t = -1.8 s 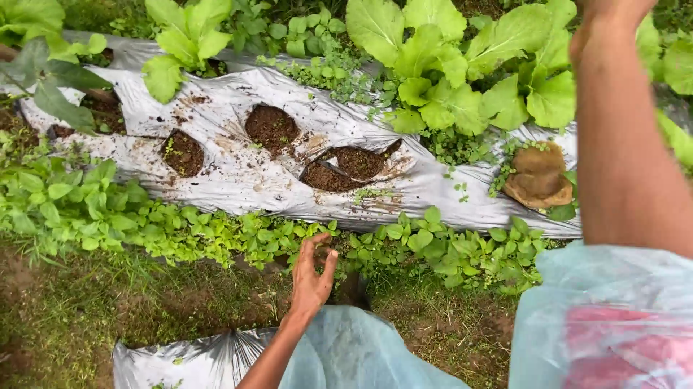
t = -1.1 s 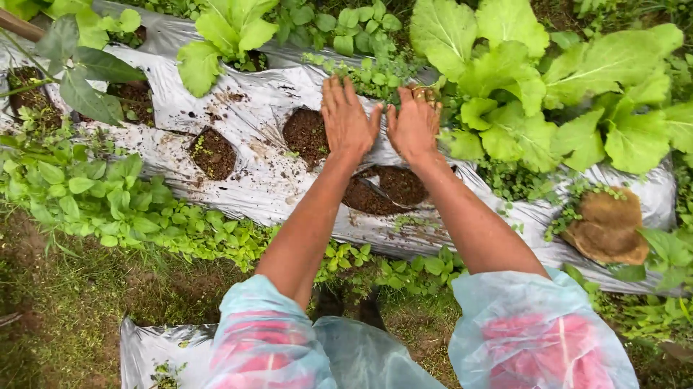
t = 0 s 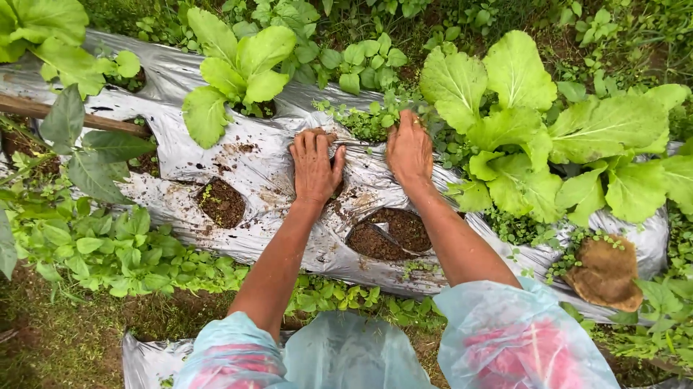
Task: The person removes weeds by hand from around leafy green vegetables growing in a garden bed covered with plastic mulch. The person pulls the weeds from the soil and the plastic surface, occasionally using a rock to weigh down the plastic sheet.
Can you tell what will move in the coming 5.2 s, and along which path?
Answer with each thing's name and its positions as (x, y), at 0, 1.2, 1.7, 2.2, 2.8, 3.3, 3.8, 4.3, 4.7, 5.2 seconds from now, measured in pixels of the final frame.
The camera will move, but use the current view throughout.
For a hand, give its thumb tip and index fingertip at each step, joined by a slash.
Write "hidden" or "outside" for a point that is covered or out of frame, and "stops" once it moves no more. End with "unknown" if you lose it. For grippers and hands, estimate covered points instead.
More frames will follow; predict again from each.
clump of small-leaved weeds: (370, 119) (369, 118) (361, 117) (355, 114) (356, 105) (394, 97) (353, 114) (359, 96) (352, 114) (357, 113)
left hand: (343, 149)/(328, 147) (334, 174)/(327, 165) stops
right hand: (397, 133)/(398, 121) (385, 135)/(390, 127) (366, 142)/(371, 130) (364, 141)/(367, 127) (348, 125)/(359, 110) (390, 109)/(393, 96) (360, 139)/(359, 124) (343, 115)/(359, 98) (359, 140)/(358, 125) (353, 136)/(363, 121)

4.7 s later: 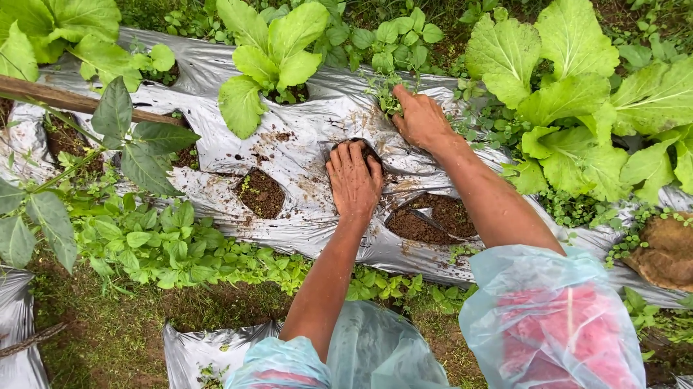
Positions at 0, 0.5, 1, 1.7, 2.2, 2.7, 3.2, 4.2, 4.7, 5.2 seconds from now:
clump of small-leaved weeds: (387, 95) (393, 93) (410, 85) (510, 118) (516, 109) (506, 101) (560, 92) (657, 258) outside hidden
left hand: (368, 159)/(362, 150) (367, 158)/(362, 150) (367, 158)/(362, 150) (374, 156)/(365, 149) (374, 154)/(362, 144) (373, 154)/(359, 139) (373, 152)/(361, 141) (374, 151)/(356, 135) (372, 178)/(371, 167) (497, 256)/(495, 237)
right hand: (396, 122)/(395, 105) (392, 117)/(401, 101) (400, 102)/(404, 92) (511, 159)/(533, 136) (527, 136)/(544, 120) (509, 131)/(515, 127) (555, 112)/(591, 96) (655, 266)/(649, 270) (648, 354)/(665, 351) unknown

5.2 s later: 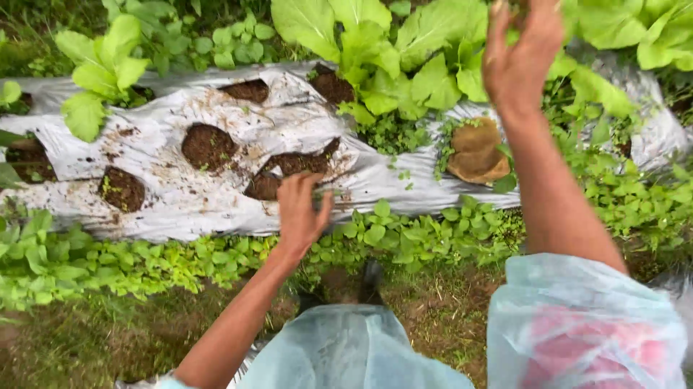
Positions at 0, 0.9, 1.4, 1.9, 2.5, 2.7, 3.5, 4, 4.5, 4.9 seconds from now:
brown rock: (478, 150) (480, 148) (485, 152) (443, 191) (240, 167) (227, 166) (244, 164) stops
bunch of mixed weed sprigs: (445, 146) (445, 146) (445, 146) (445, 146) (445, 146) (445, 146) (445, 146) (513, 153) (515, 153) (508, 133)
left hand: (328, 194)/(321, 178) (480, 190)/(450, 157) (489, 196)/(456, 162) (462, 257)/(420, 216) (250, 207)/(231, 195) (236, 208)/(216, 198) (399, 190)/(399, 171) (477, 174)/(472, 140) (475, 175)/(472, 140) (468, 178)/(467, 140)

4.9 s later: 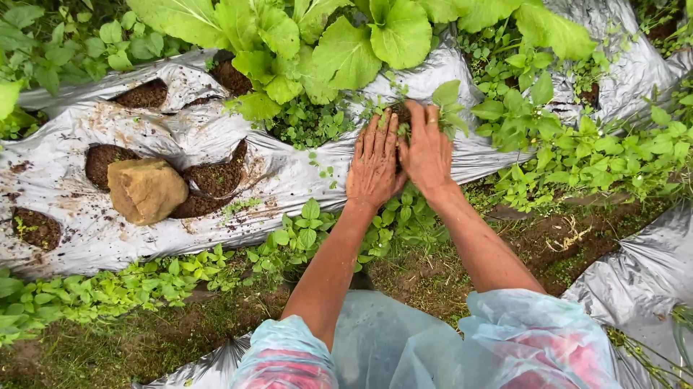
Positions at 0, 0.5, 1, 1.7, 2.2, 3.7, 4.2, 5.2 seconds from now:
bunch of mixed weed sprigs: (439, 108) (420, 118) (410, 116) (404, 124) (404, 121) (411, 137) (433, 142) (344, 96)
left hand: (407, 163)/(396, 121) (399, 155)/(396, 121) (399, 161)/(393, 122) (363, 154)/(353, 113) (321, 140)/(308, 116) (320, 141)/(309, 117) (320, 141)/(309, 117) (291, 152)/(271, 130)
right hand: (412, 138)/(409, 107) (404, 141)/(404, 128) (400, 139)/(406, 120) (405, 130)/(409, 125) (370, 135)/(390, 115) (393, 147)/(393, 138) (423, 143)/(426, 138) (330, 140)/(315, 116)

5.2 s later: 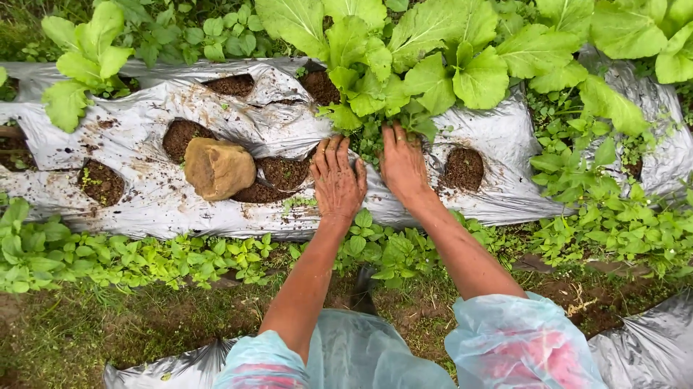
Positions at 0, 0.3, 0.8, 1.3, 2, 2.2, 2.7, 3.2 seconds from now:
bunch of mixed weed sprigs: (414, 124) (400, 127) (395, 132) (390, 135) (386, 135) (390, 137) (372, 129) (392, 138)
right hand: (393, 160)/(385, 136) (394, 152)/(379, 132) (356, 147)/(376, 127) (383, 155)/(380, 135) (381, 150)/(375, 133) (390, 155)/(386, 134) (355, 156)/(358, 130) (380, 154)/(387, 150)

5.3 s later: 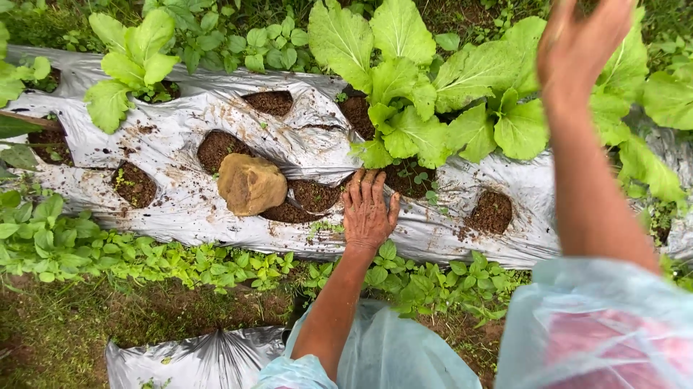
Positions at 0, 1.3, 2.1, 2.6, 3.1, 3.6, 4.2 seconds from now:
small tuft of weeds: (417, 179) (424, 184) (410, 171) (446, 178) hidden hidden hidden
right hand: (554, 16)/(549, 5) (379, 154)/(385, 154) (391, 177)/(393, 175) (461, 172)/(445, 176) outside/(599, 2) (401, 166)/(402, 168) (397, 177)/(397, 175)

